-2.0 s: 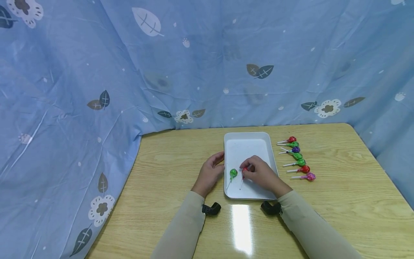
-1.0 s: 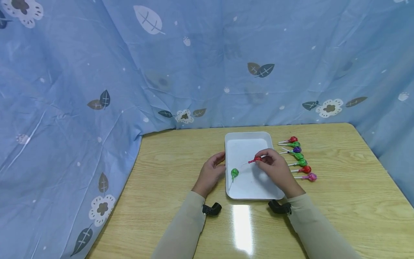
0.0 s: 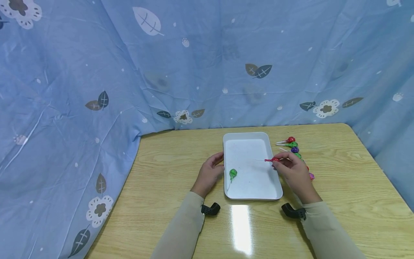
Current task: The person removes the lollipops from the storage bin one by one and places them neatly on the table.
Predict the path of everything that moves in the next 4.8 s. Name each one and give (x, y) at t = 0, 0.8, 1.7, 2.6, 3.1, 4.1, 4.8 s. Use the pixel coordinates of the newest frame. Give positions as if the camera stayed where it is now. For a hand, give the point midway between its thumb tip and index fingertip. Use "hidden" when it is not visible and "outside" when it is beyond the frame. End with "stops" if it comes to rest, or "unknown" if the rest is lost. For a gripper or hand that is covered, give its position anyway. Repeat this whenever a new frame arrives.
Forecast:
red lollipop: (274, 160) (283, 164) (306, 170) (313, 182) stops
right hand: (275, 160) (284, 165) (307, 172) (314, 183) (312, 182) (317, 177) (311, 173)

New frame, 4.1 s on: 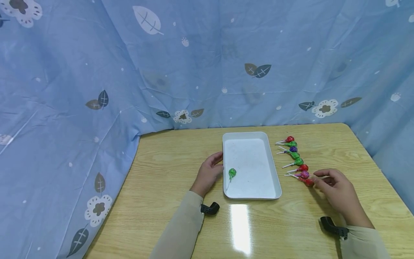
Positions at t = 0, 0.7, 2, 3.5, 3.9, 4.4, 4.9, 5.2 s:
green lollipop: (232, 173) (232, 173) (232, 173) (231, 183) (233, 182) (237, 177) (251, 168) (269, 164)
right hand: (316, 177) (309, 172) (260, 167) (232, 186) (233, 185) (237, 176) (254, 169) (272, 164)

